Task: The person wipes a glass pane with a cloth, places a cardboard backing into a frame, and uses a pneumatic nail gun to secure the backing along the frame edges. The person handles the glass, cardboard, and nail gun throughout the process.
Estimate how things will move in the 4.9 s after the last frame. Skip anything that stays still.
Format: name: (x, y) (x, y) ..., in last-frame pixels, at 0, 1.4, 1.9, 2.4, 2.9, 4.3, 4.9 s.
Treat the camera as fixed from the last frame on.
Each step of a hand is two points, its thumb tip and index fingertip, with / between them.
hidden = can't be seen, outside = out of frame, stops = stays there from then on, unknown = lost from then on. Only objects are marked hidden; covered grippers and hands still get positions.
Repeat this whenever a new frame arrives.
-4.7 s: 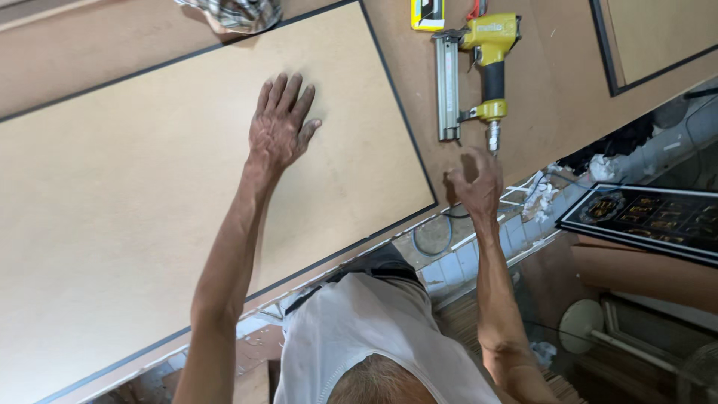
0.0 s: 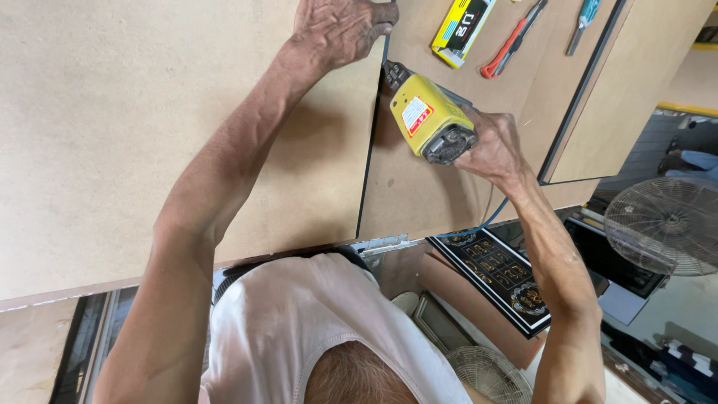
yellow pneumatic nail gun: (432, 118) (453, 173) (430, 67) (442, 37) (403, 22) outside outside
left hand: (384, 24)/(376, 18) outside outside outside outside outside outside
right hand: (439, 144)/(452, 105) (429, 201)/(436, 172) (412, 99)/(414, 72) (420, 73)/(424, 42) (384, 70)/(387, 43) (154, 57)/(156, 5) outside

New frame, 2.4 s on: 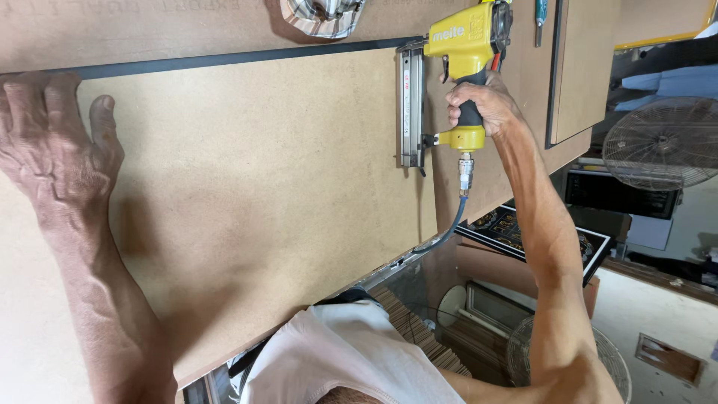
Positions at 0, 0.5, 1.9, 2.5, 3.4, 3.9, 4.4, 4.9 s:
yellow pneumatic nail gun: (460, 72) (437, 72) (320, 106) (187, 80) (174, 79) outside outside outside
left hand: (98, 127)/(77, 111) (98, 112)/(76, 102) (87, 91)/(24, 56) (2, 98)/outside (22, 100)/outside outside outside outside
right hand: (452, 99)/(446, 79) (433, 106)/(427, 88) (322, 147)/(311, 117) (200, 132)/(190, 98) (186, 135)/(180, 100) outside outside outside

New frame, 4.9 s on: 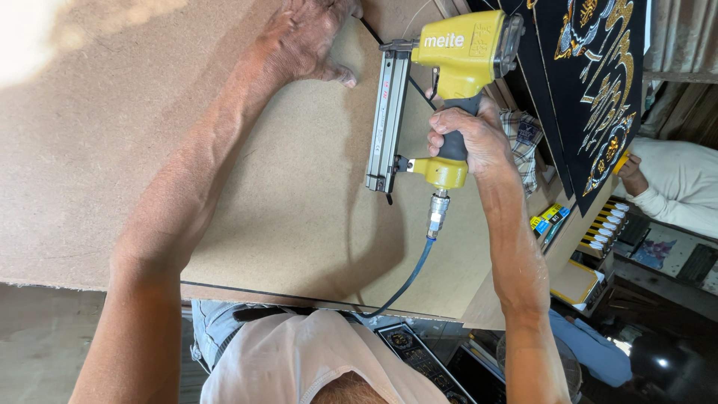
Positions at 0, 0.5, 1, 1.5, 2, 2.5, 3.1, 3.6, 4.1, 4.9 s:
yellow pneumatic nail gun: (452, 86) (451, 88) (407, 75) (391, 54) (356, 120) (342, 127) (335, 151) (285, 212) (300, 236) (351, 306)
left hand: (344, 90)/(353, 14) (344, 90)/(352, 13) (290, 125)/(265, 63) (289, 122)/(274, 64) (261, 159)/(241, 109) (249, 166)/(233, 123) (241, 178)/(222, 138) (205, 230)/(185, 195) (212, 232)/(184, 190) (209, 260)/(217, 197)
right hand: (437, 120)/(436, 94) (437, 123)/(434, 98) (399, 114)/(392, 84) (380, 97)/(377, 64) (353, 162)/(346, 129) (337, 171)/(333, 138) (328, 193)/(325, 157) (291, 255)/(277, 216) (301, 280)/(294, 241) (342, 338)/(346, 329)

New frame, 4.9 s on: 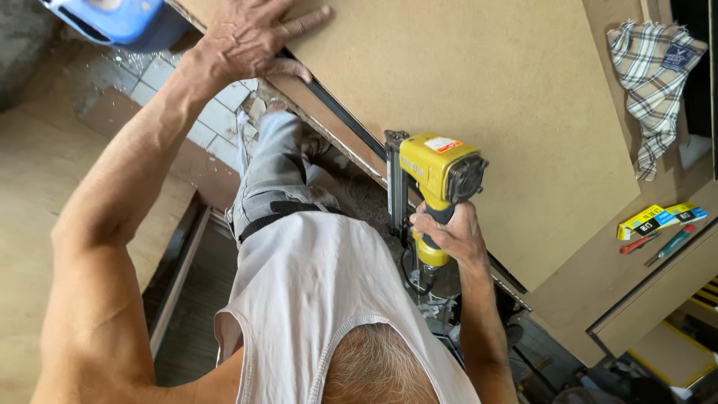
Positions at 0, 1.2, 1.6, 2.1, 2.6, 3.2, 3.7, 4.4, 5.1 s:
yellow pneumatic nail gun: (432, 189) (361, 190) (360, 181) (362, 215) (379, 251) (413, 246) (423, 241) (438, 265) (491, 296)
left hand: (309, 87)/(333, 16) (311, 88)/(346, 60) (310, 91)/(345, 63) (317, 97)/(344, 54) (352, 145)/(380, 110) (365, 158)/(387, 120) (362, 165)/(395, 143) (367, 161)/(399, 138) (442, 223)/(467, 197)
right hand: (414, 219)/(419, 215) (326, 205)/(344, 187) (323, 195)/(341, 177) (326, 232)/(336, 229) (353, 261)/(358, 262) (391, 264)/(396, 261) (400, 256)/(407, 245) (413, 281)/(418, 278) (476, 311)/(477, 292)

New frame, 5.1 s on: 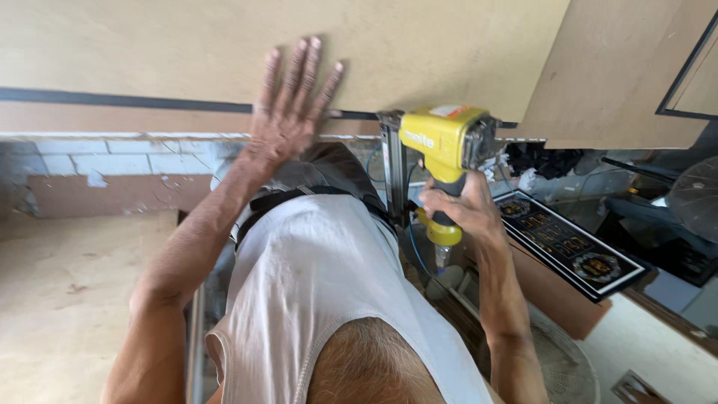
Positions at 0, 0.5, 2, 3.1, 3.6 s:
yellow pneumatic nail gun: (440, 166) (435, 151) (540, 172) (539, 164) (606, 96)
left hand: (340, 111)/(340, 58) (334, 115)/(331, 67) (388, 119)/(389, 76) (391, 123)/(397, 81) (384, 114)/(395, 68)
right hand: (425, 197)/(423, 171) (424, 186)/(419, 157) (520, 196)/(522, 178) (520, 190)/(521, 172) (593, 118)/(589, 97)

